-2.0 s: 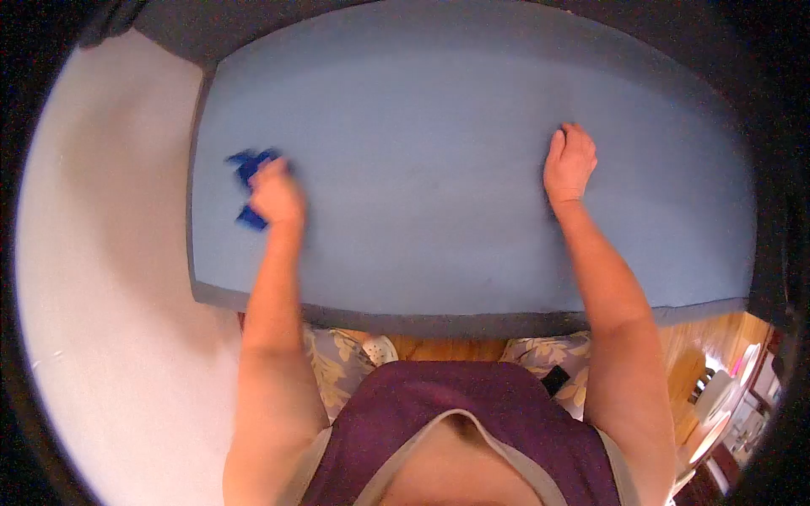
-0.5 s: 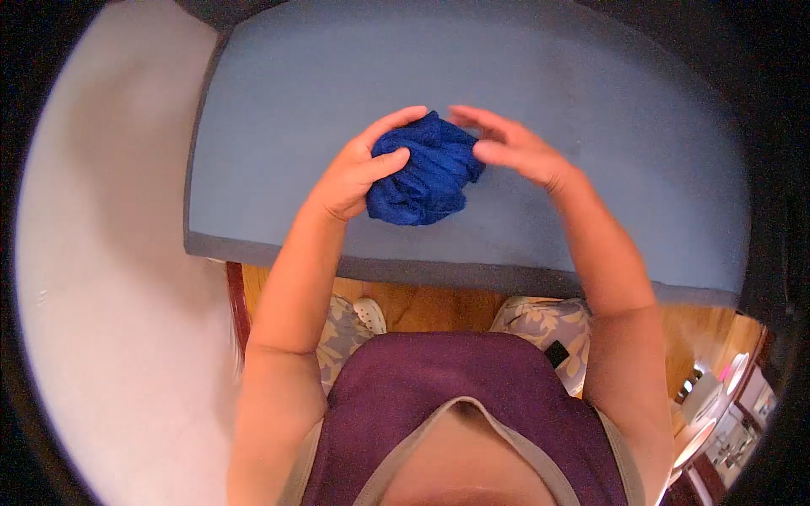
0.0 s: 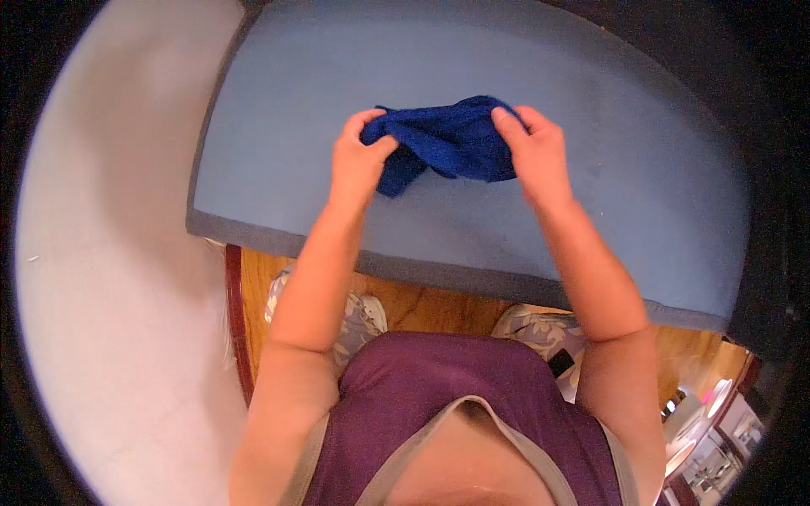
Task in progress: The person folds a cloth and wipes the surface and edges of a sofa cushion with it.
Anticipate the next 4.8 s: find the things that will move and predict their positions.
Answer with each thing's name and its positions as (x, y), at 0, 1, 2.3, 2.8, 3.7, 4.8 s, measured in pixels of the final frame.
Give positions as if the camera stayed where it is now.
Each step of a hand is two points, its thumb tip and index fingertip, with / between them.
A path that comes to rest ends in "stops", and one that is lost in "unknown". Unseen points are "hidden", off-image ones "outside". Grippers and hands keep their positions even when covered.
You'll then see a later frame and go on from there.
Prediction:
blue cloth: (443, 142) (491, 139) (394, 125) (421, 143) (407, 146) (405, 128)
left hand: (394, 132)/(384, 113) (466, 117)/(468, 75) (249, 105)/(254, 87) (323, 110)/(313, 106) (305, 209)/(301, 197) (327, 156)/(308, 142)
right hand: (494, 114)/(492, 127) (497, 59)/(483, 77) (571, 74)/(564, 58) (500, 87)/(517, 83) (536, 179)/(525, 165) (506, 124)/(516, 91)

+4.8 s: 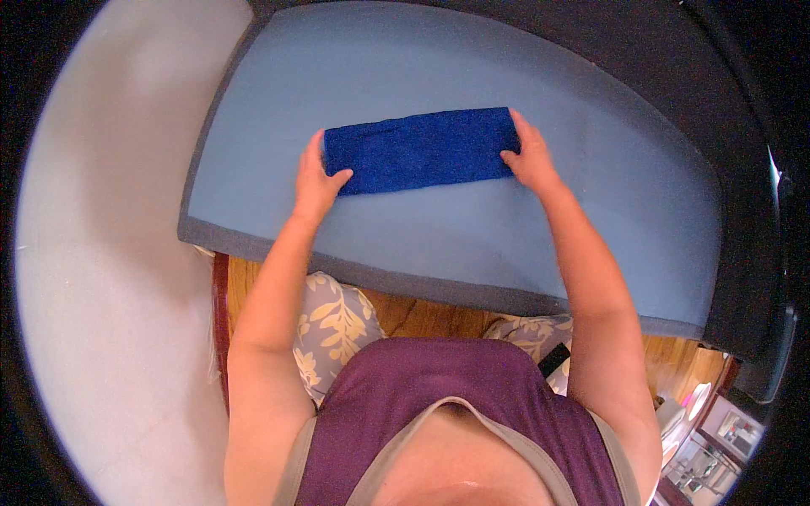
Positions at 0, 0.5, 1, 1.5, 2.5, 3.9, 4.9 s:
blue cloth: (421, 151) (420, 160) (433, 161) (278, 163) (417, 185) (514, 251) (617, 240)
left hand: (347, 169)/(330, 155) (333, 166)/(328, 152) (458, 213)/(451, 185) (277, 156)/(256, 139) (371, 175)/(403, 171) (382, 152)/(386, 149) (397, 163)/(404, 161)
right hand: (507, 152)/(517, 124) (508, 161)/(504, 154) (445, 168)/(446, 162) (419, 230)/(408, 194) (415, 208)/(428, 167) (519, 280)/(501, 264) (619, 250)/(617, 225)

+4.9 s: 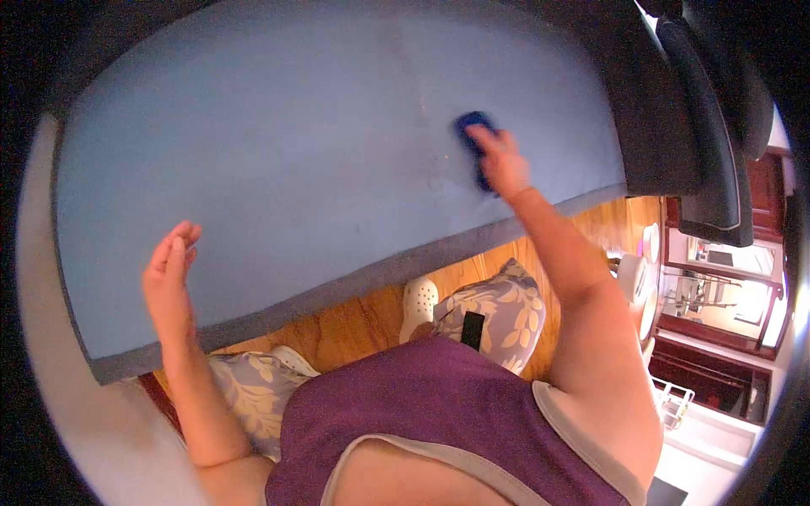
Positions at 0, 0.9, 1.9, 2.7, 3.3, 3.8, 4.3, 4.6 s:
blue cloth: (481, 147) (536, 107) (269, 72) (254, 119) (302, 148) (493, 103) (562, 151) (533, 167)
left hand: (175, 239)/(185, 225) (174, 228)/(174, 218) (196, 181)/(182, 164) (193, 184)/(180, 167) (195, 185)/(181, 168) (195, 183)/(181, 166) (193, 178)/(181, 162) (421, 170)/(425, 161)
right hand: (489, 156)/(473, 131) (513, 99)/(511, 77) (269, 86)/(261, 81) (247, 140)/(237, 134) (304, 172)/(294, 163) (498, 124)/(488, 105) (561, 159)/(563, 136) (528, 186)/(536, 162)

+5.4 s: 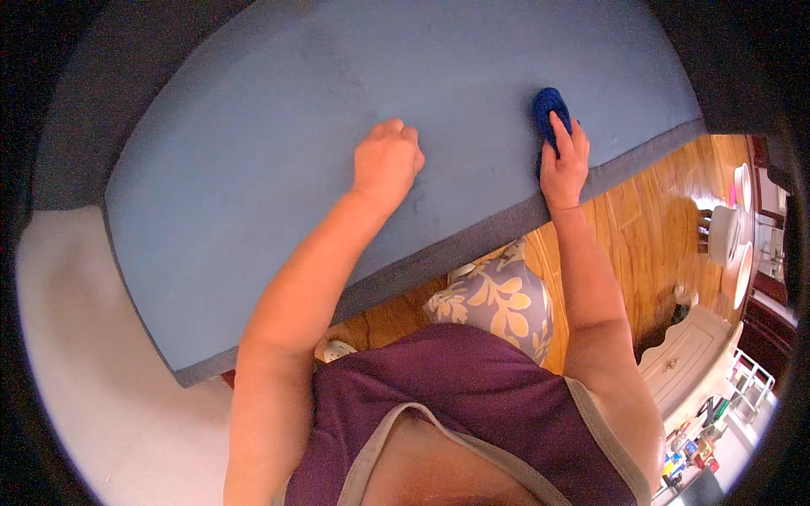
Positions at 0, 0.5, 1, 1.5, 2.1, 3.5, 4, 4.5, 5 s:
blue cloth: (552, 125) (590, 123) (393, 187) (398, 60) (595, 78) (248, 190) (364, 70) (441, 15) (263, 60)
left hand: (412, 152)/(405, 148) (533, 199)/(531, 190) (340, 172)/(336, 170) (243, 209)/(230, 193) (254, 208)/(244, 195) (235, 186)/(214, 168) stops
right hand: (551, 141)/(553, 113) (590, 121)/(603, 101) (419, 210)/(390, 205) (418, 88)/(390, 61) (596, 89)/(591, 61) (246, 216)/(229, 211) (372, 86)/(357, 75) (436, 19)/outside (285, 64)/(261, 63)

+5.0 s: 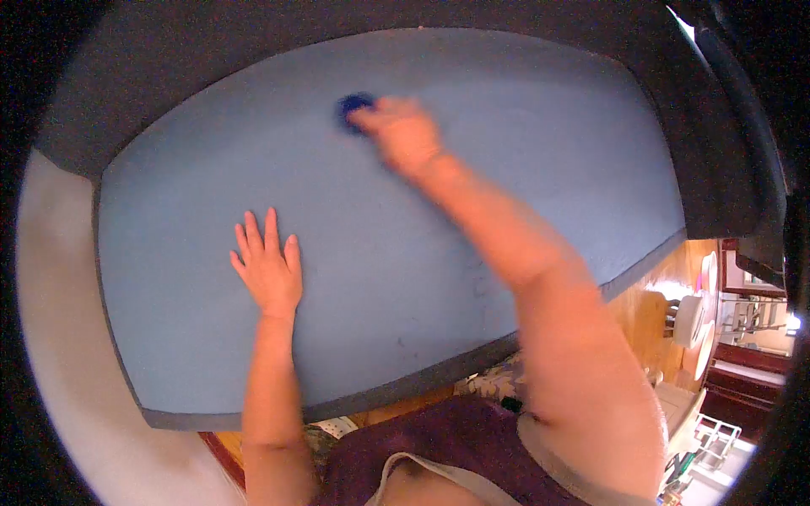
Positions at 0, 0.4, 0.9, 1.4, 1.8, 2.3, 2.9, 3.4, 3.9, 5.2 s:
blue cloth: (364, 116) (311, 112) (533, 113) (329, 147) (355, 135) (573, 169) (486, 145) (338, 176) (362, 126) (323, 152)
left hand: (290, 239)/(269, 212) (290, 237)/(268, 209) (293, 238)/(272, 211) (286, 238)/(261, 213) (286, 236)/(261, 213) (277, 237)/(260, 216) (276, 207)/(263, 188) (334, 166)/(286, 153) (354, 128)/(352, 89) (333, 149)/(308, 118)
right hand: (386, 131)/(361, 118) (327, 126)/(311, 109) (540, 118)/(535, 98) (349, 159)/(330, 144) (375, 150)/(356, 135) (577, 174)/(573, 150) (500, 135)/(497, 115) (420, 187)/(419, 148) (521, 237)/(526, 209) (506, 255)/(511, 224)

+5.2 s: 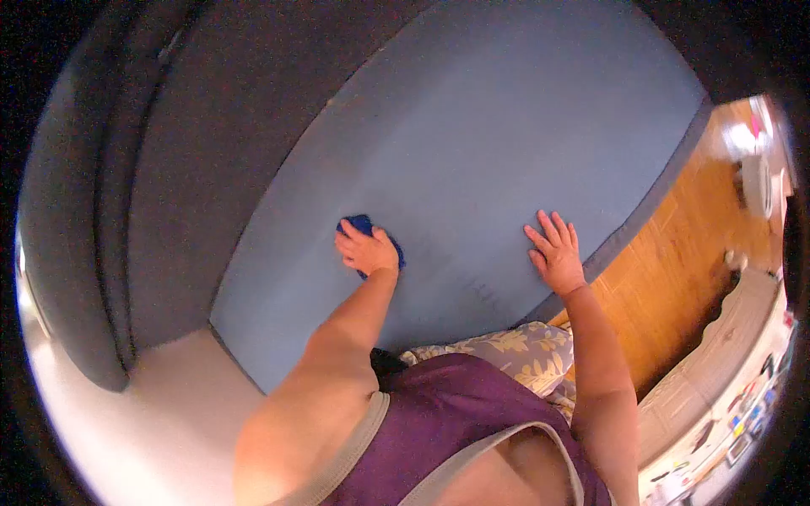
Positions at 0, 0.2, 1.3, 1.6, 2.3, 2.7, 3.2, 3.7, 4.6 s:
blue cloth: (367, 238) (364, 238) (252, 321) (246, 323) (246, 269) (275, 214) (299, 218) (250, 320) (248, 321)
left hand: (372, 229)/(340, 222) (374, 232)/(338, 222) (240, 311)/(233, 325) (235, 316)/(228, 325) (256, 261)/(244, 262) (290, 202)/(270, 200) (301, 232)/(302, 213) (245, 333)/(237, 333) (241, 304)/(229, 306)
right hand: (534, 255)/(527, 230) (544, 251)/(536, 229) (675, 297)/(681, 275) (692, 341)/(697, 321) (645, 360)/(650, 344) (631, 383)/(637, 370) (619, 294)/(621, 271) (655, 277)/(651, 261) (664, 357)/(670, 345)

